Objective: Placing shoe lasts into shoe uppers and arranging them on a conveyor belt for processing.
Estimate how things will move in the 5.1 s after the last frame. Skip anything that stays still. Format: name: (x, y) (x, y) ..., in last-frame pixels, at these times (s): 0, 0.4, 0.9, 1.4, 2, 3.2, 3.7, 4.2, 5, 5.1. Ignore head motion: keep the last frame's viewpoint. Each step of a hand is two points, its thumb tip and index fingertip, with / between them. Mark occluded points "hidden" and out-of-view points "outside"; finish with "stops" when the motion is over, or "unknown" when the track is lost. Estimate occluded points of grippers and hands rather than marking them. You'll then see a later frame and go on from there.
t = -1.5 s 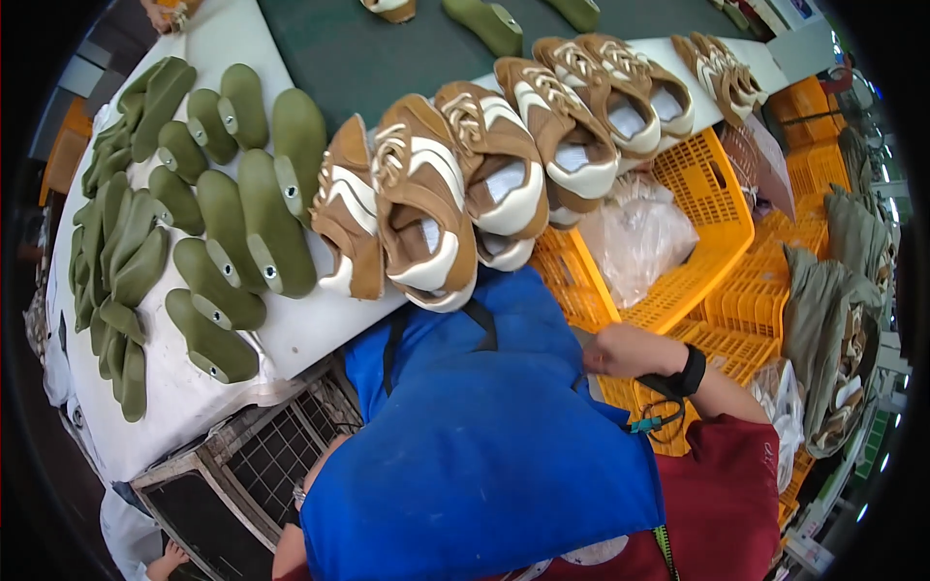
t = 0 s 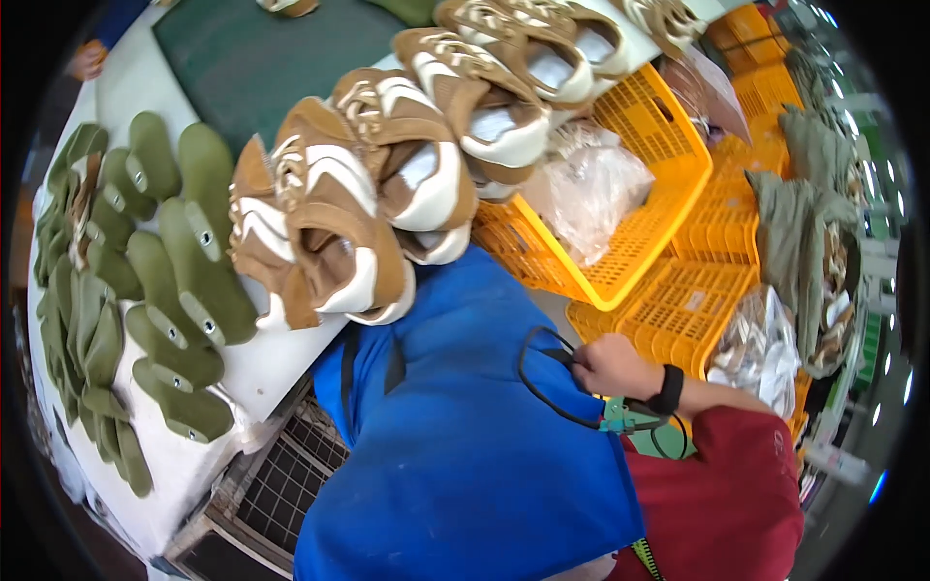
brown and white shoe upper: (264, 240) (264, 240) (264, 240) (264, 240) (264, 240) (264, 240) (264, 240) (264, 240) (129, 221) (121, 192)
green shoe last: (154, 154) (154, 154) (154, 154) (154, 154) (154, 154) (188, 95) (264, 46) (265, 34) stops
left hand: (337, 462)/(338, 452) (331, 450)/(334, 438) (179, 400)/(158, 389) (186, 401)/(170, 395) (192, 403)/(175, 394) (185, 90)/(174, 84) (261, 69)/(245, 50) (305, 295)/(277, 271) (120, 317)/(125, 257) (115, 285)/(117, 222)
right hand: (579, 369)/(584, 370) (577, 334)/(582, 333) (572, 213)/(579, 198) (513, 212)/(518, 206) (510, 202)/(513, 191) (507, 210)/(515, 198) (506, 217)/(511, 212) (518, 209)/(520, 207) stops

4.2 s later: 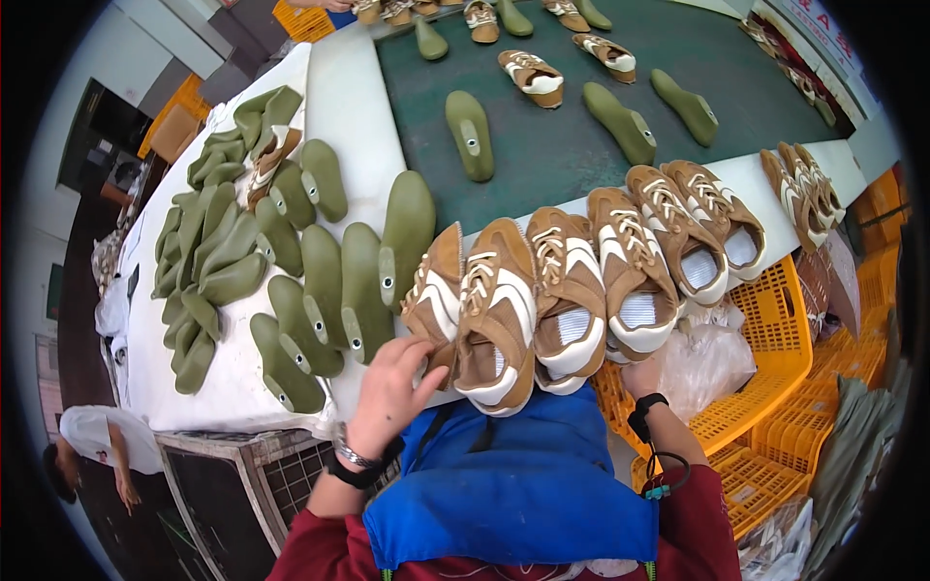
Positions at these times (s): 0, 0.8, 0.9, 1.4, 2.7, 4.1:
brown and white shoe upper: (434, 302) (332, 244) (338, 226) (424, 112) (464, 107) (464, 107)
left hand: (439, 369)/(427, 342) (285, 306)/(309, 264) (302, 291)/(317, 240) (433, 136)/(427, 122) (337, 318)/(301, 301) (343, 327)/(320, 312)
right hand: (627, 359)/(629, 357) (625, 354)/(633, 357) (624, 355)/(632, 357) (617, 362)/(628, 349) (631, 329)/(639, 322) (629, 341)/(636, 336)

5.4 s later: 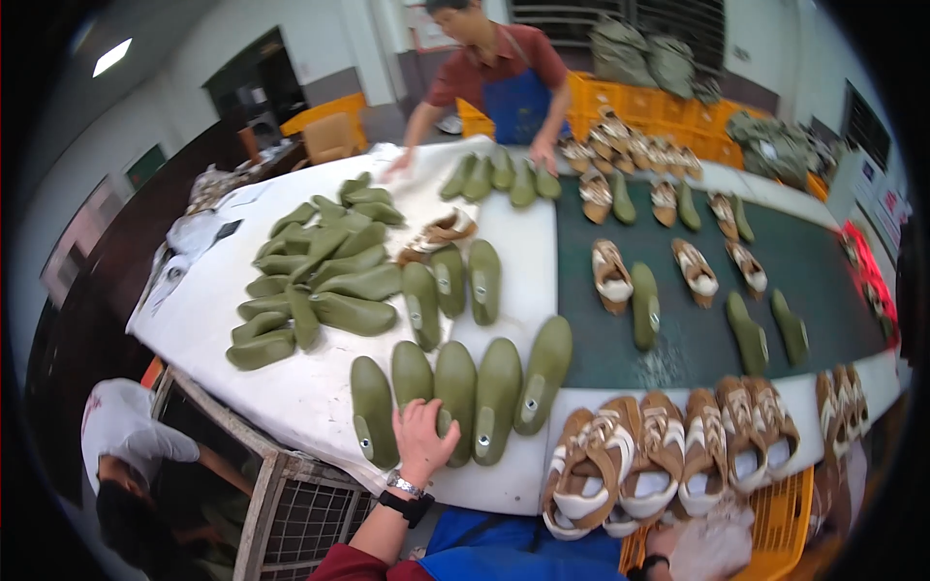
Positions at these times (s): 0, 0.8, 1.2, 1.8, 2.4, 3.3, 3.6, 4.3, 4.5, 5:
green shoe last: (543, 375) (543, 375) (543, 375) (543, 375) (543, 375) (543, 373) (569, 342) (595, 322) stops

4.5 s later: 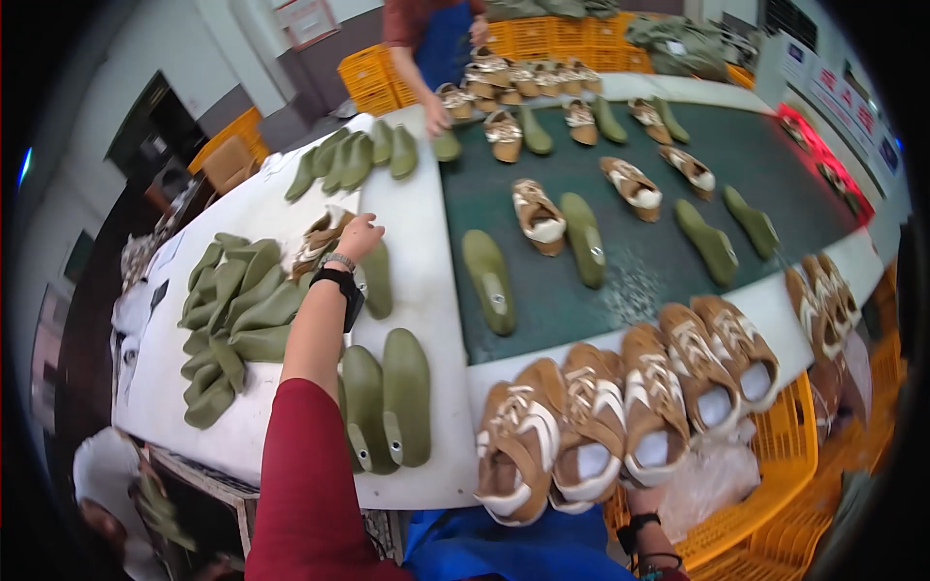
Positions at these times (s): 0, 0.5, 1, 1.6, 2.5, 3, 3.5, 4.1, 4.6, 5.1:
brown and white shoe upper: (320, 240) (315, 248) (422, 214) (597, 465) (524, 488) (485, 488) (516, 475) (528, 462) (524, 454) (533, 464)
left hand: (380, 231)/(374, 218) (363, 250)/(349, 247) (440, 282)/(440, 263) (517, 540)/(513, 525) (468, 497)/(475, 428) (415, 459)/(430, 418) (488, 524)/(430, 407) (450, 481)/(451, 461) (469, 459)/(464, 432) (488, 474)/(476, 429)
right hand: (623, 477)/(634, 471) (629, 464)/(633, 460) (633, 475)/(644, 470) (702, 493)/(716, 474) (528, 512)/(528, 469) (525, 497)/(512, 478) (511, 475)/(511, 455) (487, 505)/(497, 488) (484, 489)/(493, 480) (521, 499)/(515, 494)

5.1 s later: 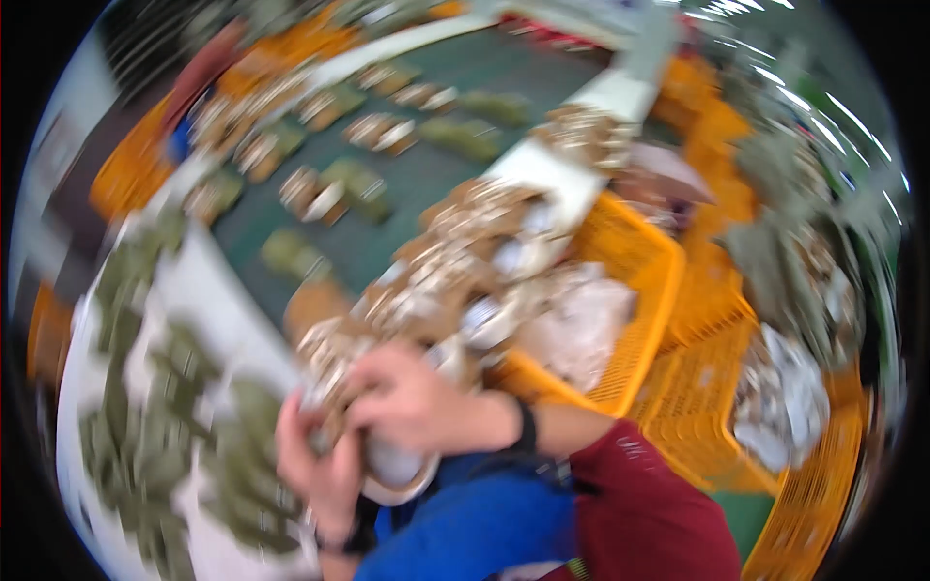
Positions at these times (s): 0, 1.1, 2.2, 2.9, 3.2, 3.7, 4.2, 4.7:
brown and white shoe upper: (353, 385) (305, 303) (255, 256) stops
green shoe last: (273, 436) (273, 436) (273, 436) (273, 436) (299, 401) (308, 391) stops
green shoe last: (259, 468) (259, 468) (259, 468) (259, 468) (277, 430) (282, 420) (272, 419) (272, 419)
green shoe last: (246, 496) (246, 496) (246, 496) (246, 496) (257, 460) (259, 448) (252, 450) (252, 450)
green shoe last: (246, 531) (246, 531) (246, 531) (258, 518) (256, 494) (256, 483) (252, 490) (252, 490)
left hand: (343, 425)/(299, 392) (247, 503)/(209, 492) (274, 541)/(253, 538) (278, 521)/(254, 515) (281, 497)/(253, 490) (273, 486)/(250, 482) (314, 458)/(276, 442) (314, 421)/(285, 397)
right hand: (373, 420)/(362, 418) (318, 328)/(315, 300) (321, 259)/(296, 255) (304, 412)/(268, 403) (309, 436)/(266, 406) (315, 431)/(267, 404) (515, 288)/(478, 259) (525, 388)/(532, 377)

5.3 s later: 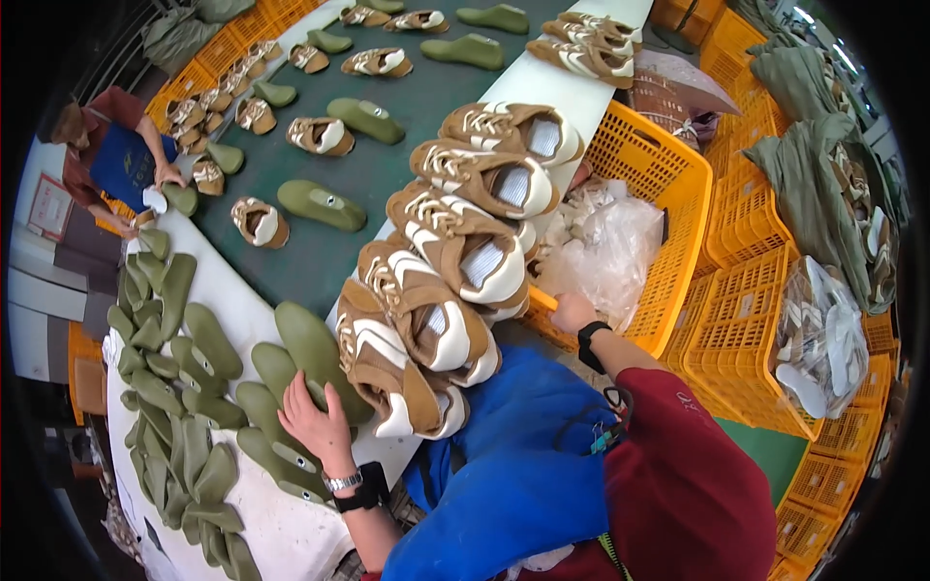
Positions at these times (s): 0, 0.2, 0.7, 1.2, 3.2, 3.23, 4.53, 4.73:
brown and white shoe upper: (387, 366) (387, 366) (387, 366) (387, 366) (387, 366) (387, 366) (304, 532) (305, 522)
brown and white shoe upper: hidden hidden hidden hidden (173, 360) (165, 382) (143, 375) (143, 375)
left hand: (326, 391)/(300, 376) (354, 425)/(334, 406) (371, 389)/(382, 370) (372, 384)/(357, 362) (164, 404)/(164, 417) (161, 419)/(168, 431) (284, 481)/(279, 461) (284, 467)/(285, 438)
right hand: (551, 314)/(557, 307) (552, 317)/(558, 311) (547, 317)/(554, 314) (548, 316)/(553, 315) (552, 307)/(559, 297) (543, 308)/(549, 296) (479, 447)/(379, 408) (461, 478)/(380, 448)

